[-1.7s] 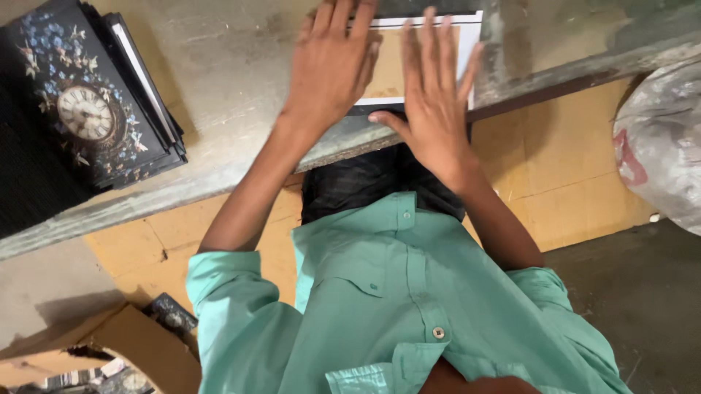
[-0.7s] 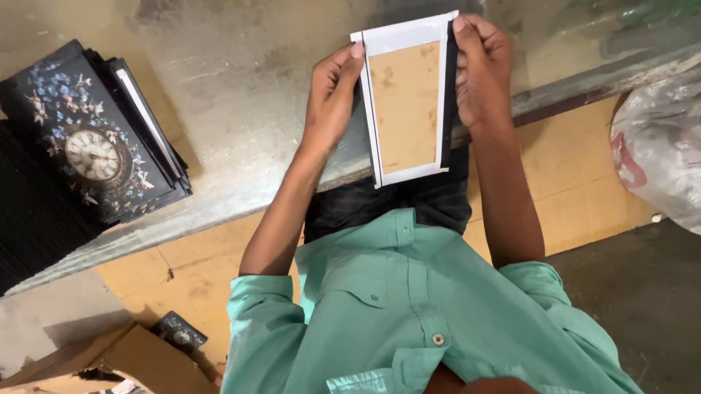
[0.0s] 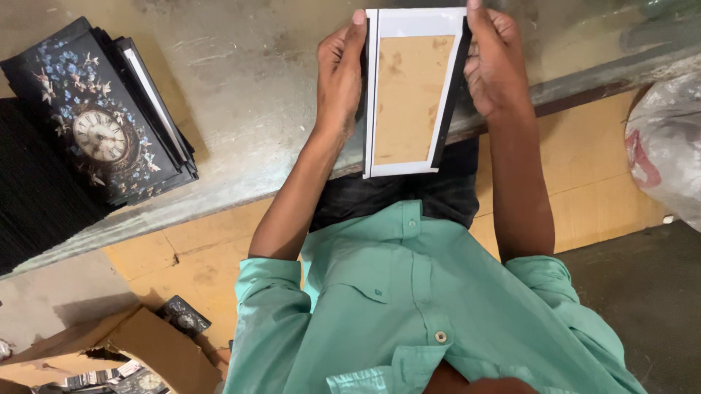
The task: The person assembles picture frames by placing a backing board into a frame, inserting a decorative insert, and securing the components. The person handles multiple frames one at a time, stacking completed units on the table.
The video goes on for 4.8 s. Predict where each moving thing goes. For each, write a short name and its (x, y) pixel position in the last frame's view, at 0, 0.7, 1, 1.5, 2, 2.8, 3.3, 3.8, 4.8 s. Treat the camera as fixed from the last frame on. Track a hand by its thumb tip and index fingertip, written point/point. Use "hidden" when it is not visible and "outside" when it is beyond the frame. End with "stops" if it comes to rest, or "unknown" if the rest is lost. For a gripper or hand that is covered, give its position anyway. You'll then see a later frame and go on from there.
tan board wrapped in black clock-print paper: (411, 95) (410, 95) (410, 97) (413, 94) (412, 82) (409, 106) (404, 104) (397, 101) (484, 89)
left hand: (359, 16)/(385, 51) (362, 17)/(381, 55) (365, 17)/(380, 51) (388, 31)/(388, 19) (375, 28)/(382, 10) (390, 64)/(396, 44) unknown
right hand: outside/(458, 23) (452, 23)/(443, 12) (448, 28)/(443, 13) (452, 22)/(443, 7) (452, 20)/(454, 8) (415, 98)/(422, 46) (409, 93)/(461, 34) (387, 131)/(484, 36) (590, 78)/(534, 44)

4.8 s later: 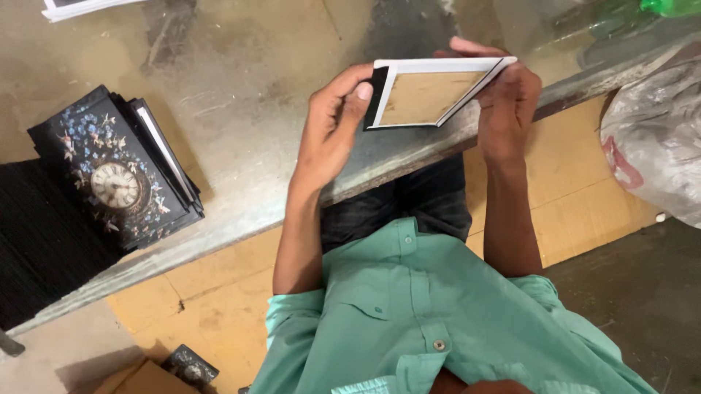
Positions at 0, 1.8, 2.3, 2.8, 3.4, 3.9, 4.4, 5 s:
tan board wrapped in black clock-print paper: (429, 94) (354, 130) (355, 129) (349, 130) (100, 182) (91, 176) stops
left hand: (370, 84)/(389, 72) (320, 94)/(326, 79) unknown
right hand: (517, 72)/(469, 53) (362, 133)/(358, 87) (367, 131)/(410, 77) (353, 182)/(400, 88) (386, 116)/(437, 63) (392, 109)/(426, 73) (382, 115)/(401, 71) (350, 48)/(400, 5)

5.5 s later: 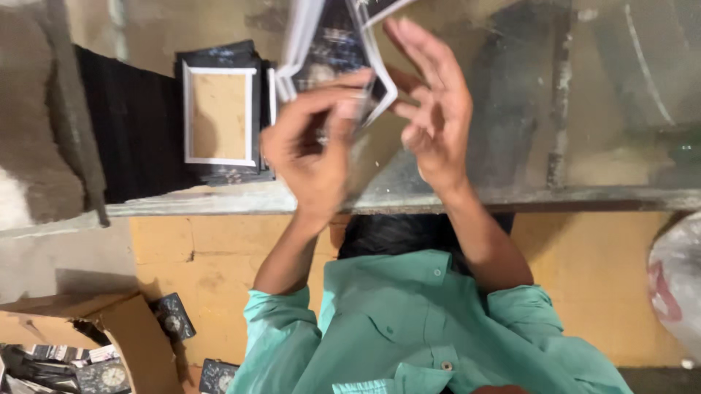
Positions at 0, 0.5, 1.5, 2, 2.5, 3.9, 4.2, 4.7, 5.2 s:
tan board wrapped in black clock-print paper: (332, 60) (427, 84) (348, 138) (443, 161) (446, 149) (465, 135) (456, 132) (454, 134) (468, 149)
left hand: (345, 98)/(346, 94) (436, 133)/(444, 115) (257, 149)/(270, 128) (407, 151)/(456, 117) (409, 136)/(440, 118) (427, 124)/(466, 95) (411, 128)/(433, 113) (459, 88)/(435, 96) (463, 84)/(477, 100)
right hand: (409, 111)/(427, 31) (458, 124)/(472, 116) (421, 134)/(412, 91) (476, 148)/(473, 122) (454, 147)/(463, 117) (499, 130)/(503, 106) (461, 154)/(485, 104) (435, 172)/(507, 107) (544, 101)/(515, 99)

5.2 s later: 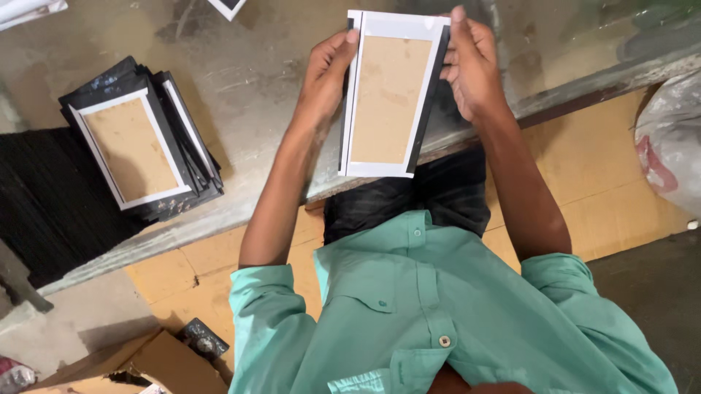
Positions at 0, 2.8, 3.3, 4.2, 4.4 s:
tan board wrapped in black clock-print paper: (392, 96) (377, 120) (375, 112) (427, 96) (409, 106)
right hand: (454, 15)/(427, 22) (371, 99)/(452, 31) (374, 149)/(444, 59) (504, 51)/(481, 38) (478, 53)/(449, 55)

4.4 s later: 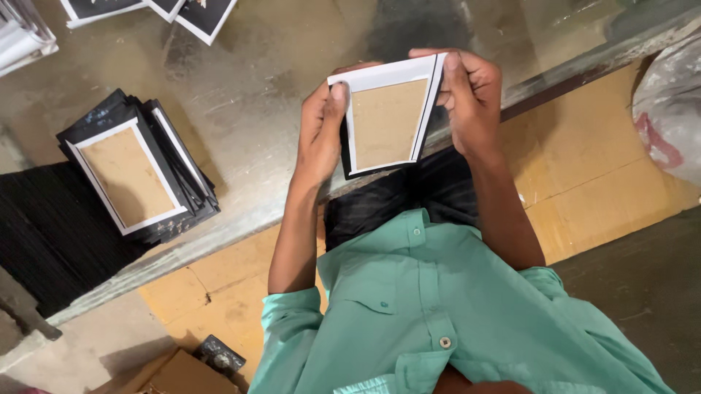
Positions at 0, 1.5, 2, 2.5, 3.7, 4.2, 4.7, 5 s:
tan board wrapped in black clock-print paper: (386, 118) (362, 135) (357, 134) (348, 140) (114, 230) (122, 184) stops
tan board wrapped in black clock-print paper: (162, 5) hidden hidden hidden hidden hidden outside (362, 174)
left hand: (342, 86)/(370, 76) (328, 113)/(331, 95) (358, 63)/(355, 63) (354, 45)/(344, 48) (163, 226)/(139, 234) unknown
right hand: (447, 60)/(420, 64) (366, 135)/(355, 84) (359, 129)/(400, 61) (352, 181)/(400, 89) (361, 164)/(415, 104) (367, 119)/(406, 70) (399, 120)/(436, 58) (434, 114)/(369, 93)

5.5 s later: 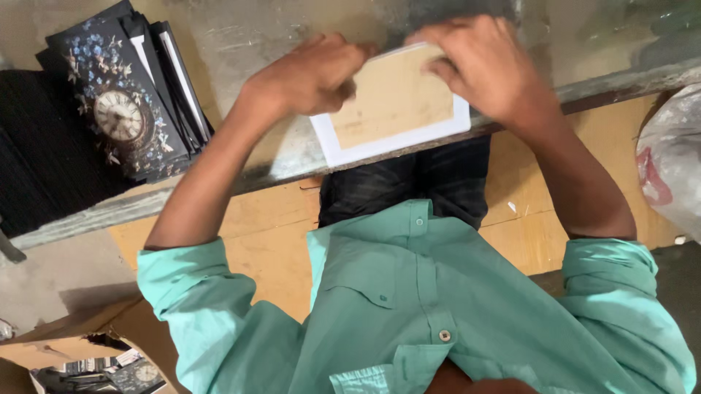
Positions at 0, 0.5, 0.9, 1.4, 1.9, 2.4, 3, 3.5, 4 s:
tan board wrapped in black clock-print paper: (392, 101) (400, 83) (396, 79) (390, 75) (433, 42) (410, 99) (415, 73) (417, 83) (427, 68)
left hand: (344, 92)/(374, 44) (350, 79)/(382, 35) (332, 93)/(358, 49) (306, 80)/(292, 43) (376, 56)/(368, 67) (368, 88)/(399, 53) (350, 66)/(358, 50) (409, 28)/(383, 30) (390, 7)/(409, 23)
right hand: (428, 69)/(417, 44) (430, 60)/(421, 45) (446, 88)/(502, 19) (408, 74)/(485, 15) (425, 95)/(471, 32) (445, 82)/(447, 52) (413, 97)/(450, 34) (392, 112)/(456, 26) (493, 4)/(462, 9)

